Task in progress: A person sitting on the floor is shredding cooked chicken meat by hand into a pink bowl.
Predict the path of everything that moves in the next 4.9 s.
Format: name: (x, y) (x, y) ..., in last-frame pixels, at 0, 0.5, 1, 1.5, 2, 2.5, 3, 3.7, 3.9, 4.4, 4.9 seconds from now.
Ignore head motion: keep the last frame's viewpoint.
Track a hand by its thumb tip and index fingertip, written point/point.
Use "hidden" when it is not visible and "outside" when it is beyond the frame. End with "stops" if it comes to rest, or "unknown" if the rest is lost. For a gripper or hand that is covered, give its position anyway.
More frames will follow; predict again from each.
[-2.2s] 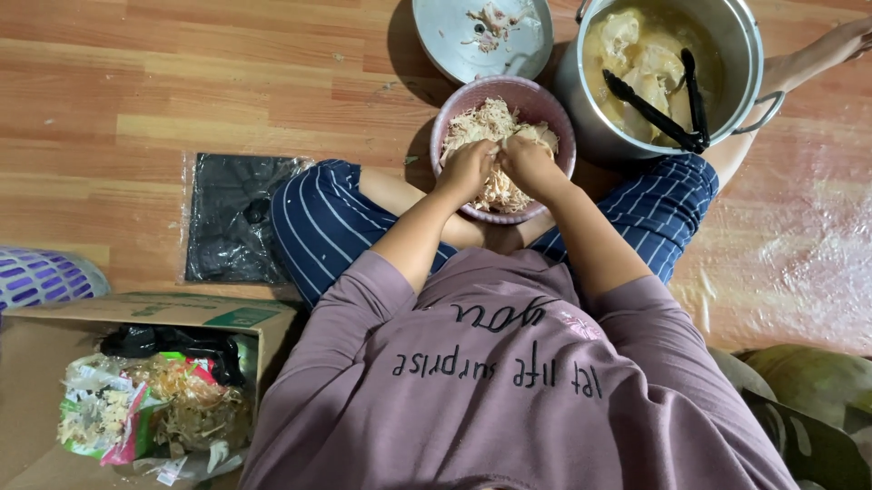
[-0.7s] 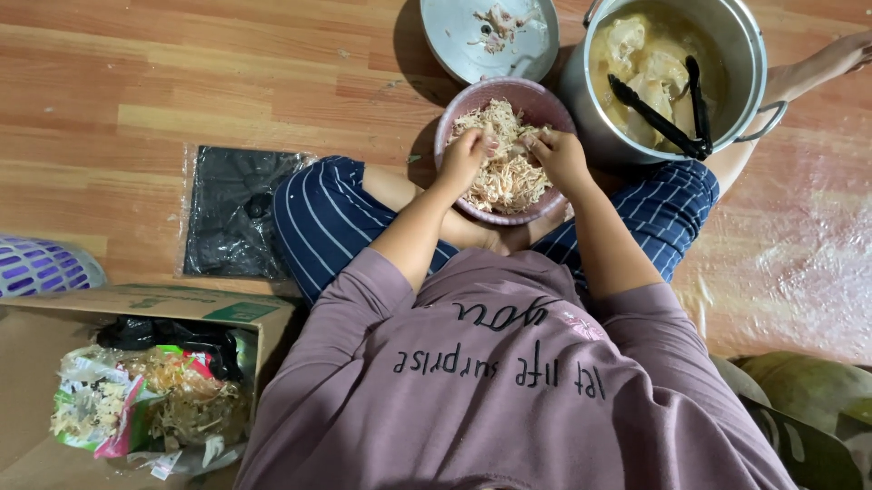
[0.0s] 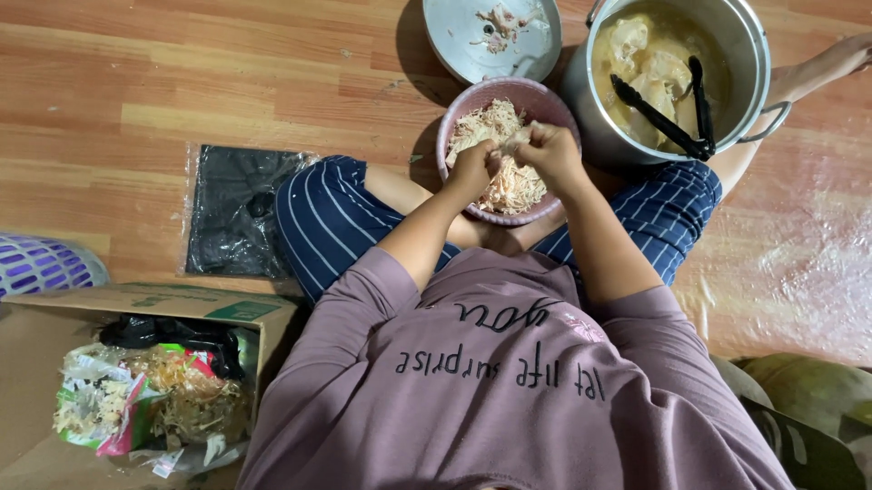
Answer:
small piece of cooked chicken: (504, 150) (503, 149) (503, 156) (492, 151) (499, 150) (479, 150) hidden hidden hidden hidden hidden
left hand: (501, 162)/(501, 161) (499, 157)/(493, 156) (495, 164)/(503, 151) (489, 153)/(498, 150) (494, 159)/(494, 149) (477, 156)/(481, 149) (465, 150)/(465, 133) (495, 153)/(491, 137) (486, 137)/(478, 134) (484, 149)/(481, 131) (498, 157)/(489, 140)
right hand: (510, 151)/(510, 149) (516, 154)/(520, 151) (516, 160)/(524, 138) (497, 164)/(501, 157) (501, 156)/(510, 154) (521, 134)/(527, 136) (482, 167)/(480, 142) (496, 142)/(508, 133) (535, 140)/(545, 130) (497, 150)/(502, 148) (517, 146)/(521, 141)

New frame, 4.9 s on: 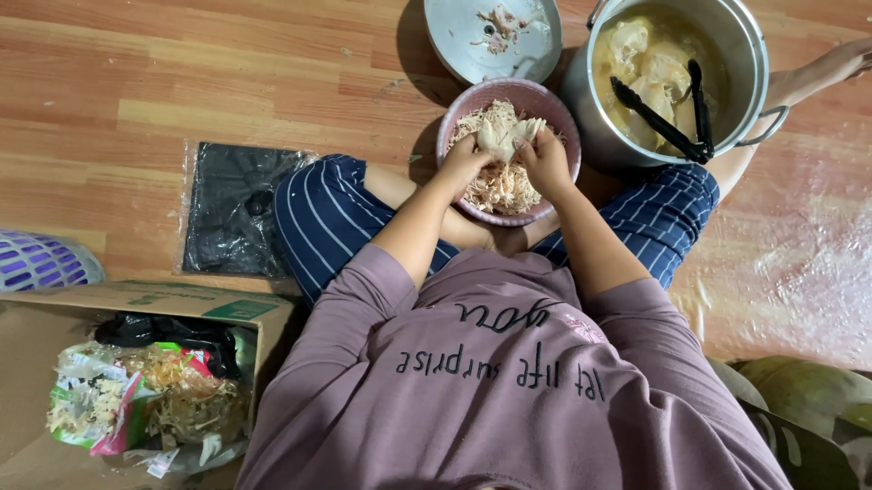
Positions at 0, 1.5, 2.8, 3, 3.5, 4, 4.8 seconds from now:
chunk of cooked chicken: (501, 139) (489, 136) (482, 155) stops
left hand: (500, 156)/(492, 140) (485, 153)/(480, 137) (487, 147)/(484, 141) (483, 146)/(481, 131) (490, 152)/(486, 146) (486, 148)/(484, 145) (490, 155)/(490, 139)
right hand: (519, 145)/(523, 140) (513, 136)/(505, 147) (523, 134)/(522, 137) (508, 149)/(509, 150) (511, 147)/(509, 143) (524, 129)/(516, 129) (526, 136)/(520, 130)

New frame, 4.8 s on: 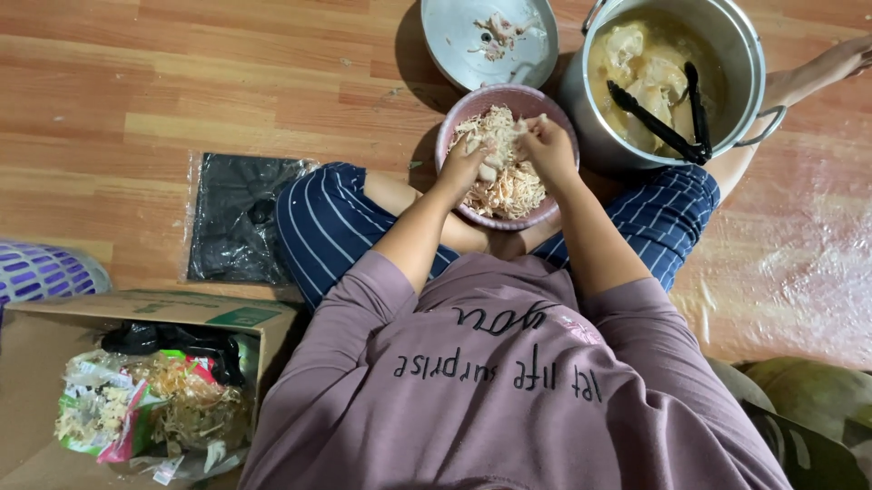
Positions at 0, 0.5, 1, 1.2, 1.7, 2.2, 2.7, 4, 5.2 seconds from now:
right hand: (523, 135)/(517, 129) (503, 159)/(506, 154) (523, 137)/(522, 129) (503, 154)/(509, 155) (502, 158)/(506, 149) (508, 149)/(512, 150) (510, 145)/(506, 141) (510, 147)/(509, 152) (504, 155)/(509, 152)

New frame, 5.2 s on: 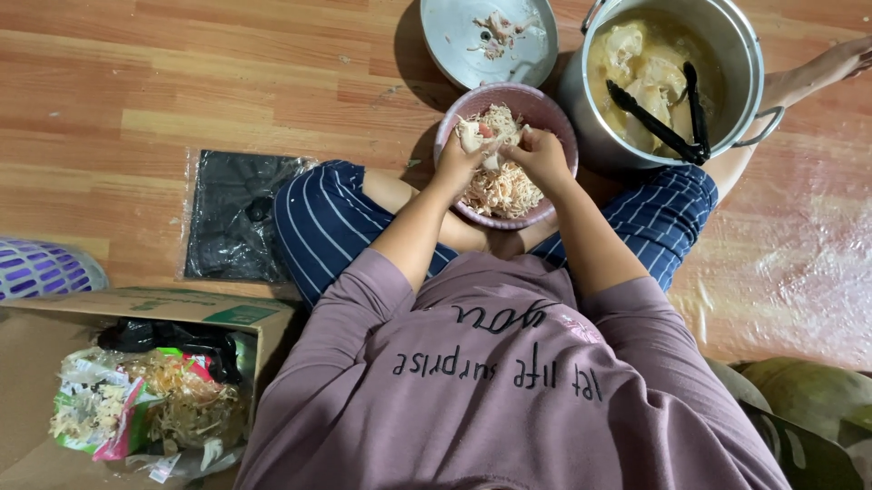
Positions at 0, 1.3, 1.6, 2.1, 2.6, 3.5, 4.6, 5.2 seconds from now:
left hand: (495, 148)/(482, 133) (487, 151)/(481, 149) (485, 140)/(479, 142) (484, 152)/(476, 131) (485, 142)/(479, 129) (490, 147)/(492, 157) (482, 158)/(470, 148) (474, 140)/(486, 137)
right hand: (505, 154)/(511, 151) (509, 143)/(509, 145) (522, 125)/(525, 120) (504, 146)/(506, 144) (490, 154)/(492, 137) (489, 158)/(497, 137) (498, 161)/(506, 148) (498, 151)/(498, 136)

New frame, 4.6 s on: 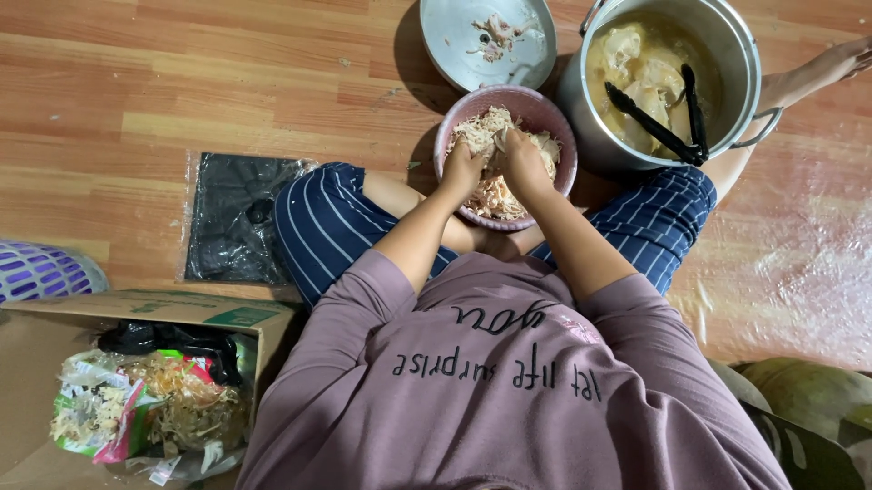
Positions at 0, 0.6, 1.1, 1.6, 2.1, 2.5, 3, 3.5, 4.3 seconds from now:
left hand: (483, 158)/(471, 148) (474, 140)/(486, 137) (488, 148)/(478, 148) (491, 141)/(489, 137) (491, 142)/(497, 139) (495, 161)/(491, 167) (493, 149)/(495, 153) (481, 145)/(485, 128) (488, 144)/(491, 132)
right hand: (499, 161)/(506, 148) (498, 151)/(499, 136) (498, 140)/(495, 129) (505, 142)/(503, 137) (498, 143)/(497, 125) (498, 146)/(507, 144) (501, 146)/(505, 143) (510, 139)/(507, 148) (508, 136)/(505, 136)

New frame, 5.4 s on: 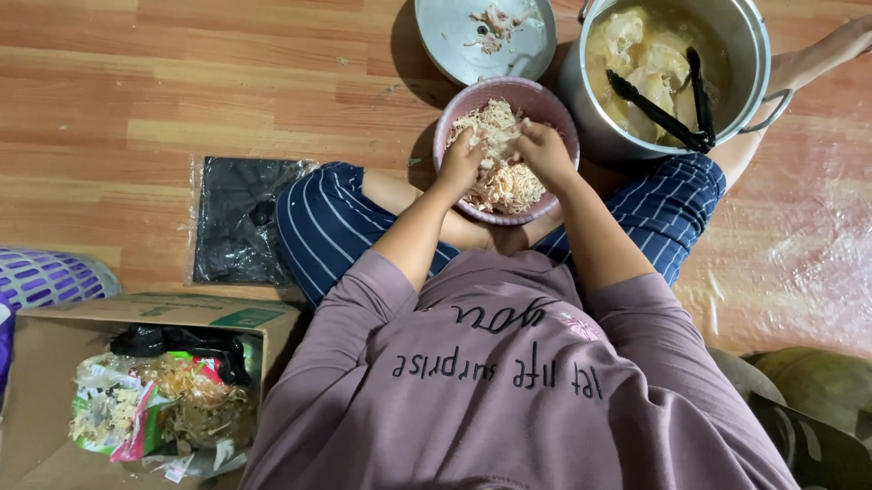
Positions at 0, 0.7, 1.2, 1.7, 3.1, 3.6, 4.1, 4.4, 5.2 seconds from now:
chunk of cooked chicken: (485, 147) (482, 142) (478, 144) (468, 141) (471, 142) (474, 143) (478, 145) (470, 139) (467, 140)
left hand: (483, 149)/(485, 137) (487, 153)/(481, 134) (470, 152)/(474, 131) (482, 151)/(467, 129) (487, 150)/(467, 129) (483, 157)/(473, 140) (484, 154)/(471, 140) (478, 147)/(469, 136) (484, 151)/(466, 115)
right hand: (513, 143)/(506, 144) (509, 136)/(507, 139) (519, 130)/(516, 132) (517, 134)/(512, 132) (498, 143)/(498, 137) (493, 156)/(508, 147) (499, 147)/(504, 146) (491, 156)/(493, 155) (497, 154)/(509, 157)

